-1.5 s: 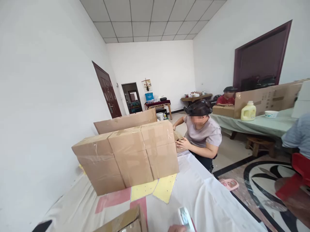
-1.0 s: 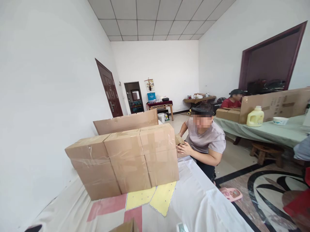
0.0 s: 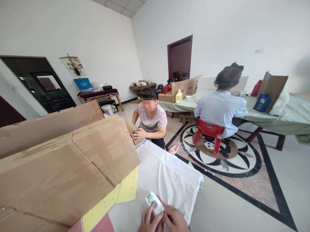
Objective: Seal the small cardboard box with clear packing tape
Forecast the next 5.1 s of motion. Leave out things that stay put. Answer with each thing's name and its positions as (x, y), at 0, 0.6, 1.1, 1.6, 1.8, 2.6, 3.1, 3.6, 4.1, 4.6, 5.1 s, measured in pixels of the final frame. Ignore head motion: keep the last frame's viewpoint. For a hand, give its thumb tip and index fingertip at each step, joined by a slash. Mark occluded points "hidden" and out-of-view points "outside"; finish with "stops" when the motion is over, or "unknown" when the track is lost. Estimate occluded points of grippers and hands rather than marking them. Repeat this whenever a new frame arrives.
right hand: (163, 215)/(162, 220) (163, 212)/(164, 223) (165, 219)/(167, 229) outside outside outside outside outside outside outside outside

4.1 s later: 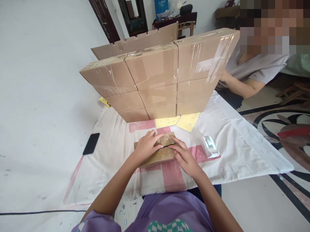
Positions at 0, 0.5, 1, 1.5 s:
left hand: (162, 145)/(164, 136) (162, 143)/(159, 139) (159, 148)/(160, 149) (158, 146)/(158, 148)

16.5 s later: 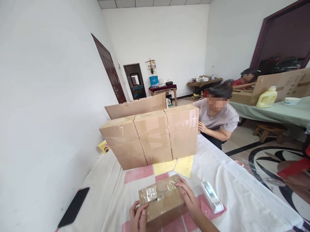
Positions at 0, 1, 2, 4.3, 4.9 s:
right hand: (181, 189)/(174, 186) (180, 205)/(179, 190) (186, 199)/(179, 186) (215, 196)/(218, 204) (216, 196)/(216, 196)

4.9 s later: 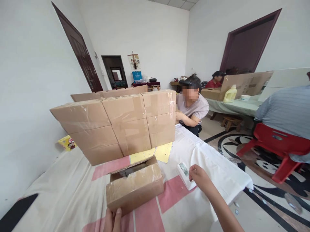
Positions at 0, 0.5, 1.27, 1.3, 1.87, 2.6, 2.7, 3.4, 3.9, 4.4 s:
right hand: (190, 172)/(190, 172) (192, 176)/(189, 169) (192, 176)/(192, 176) (193, 176)/(192, 177) (194, 185)/(193, 185) (194, 185)/(192, 186) (194, 184)/(192, 186) (195, 185)/(194, 188) (193, 186)/(194, 189) (194, 186)/(194, 192)

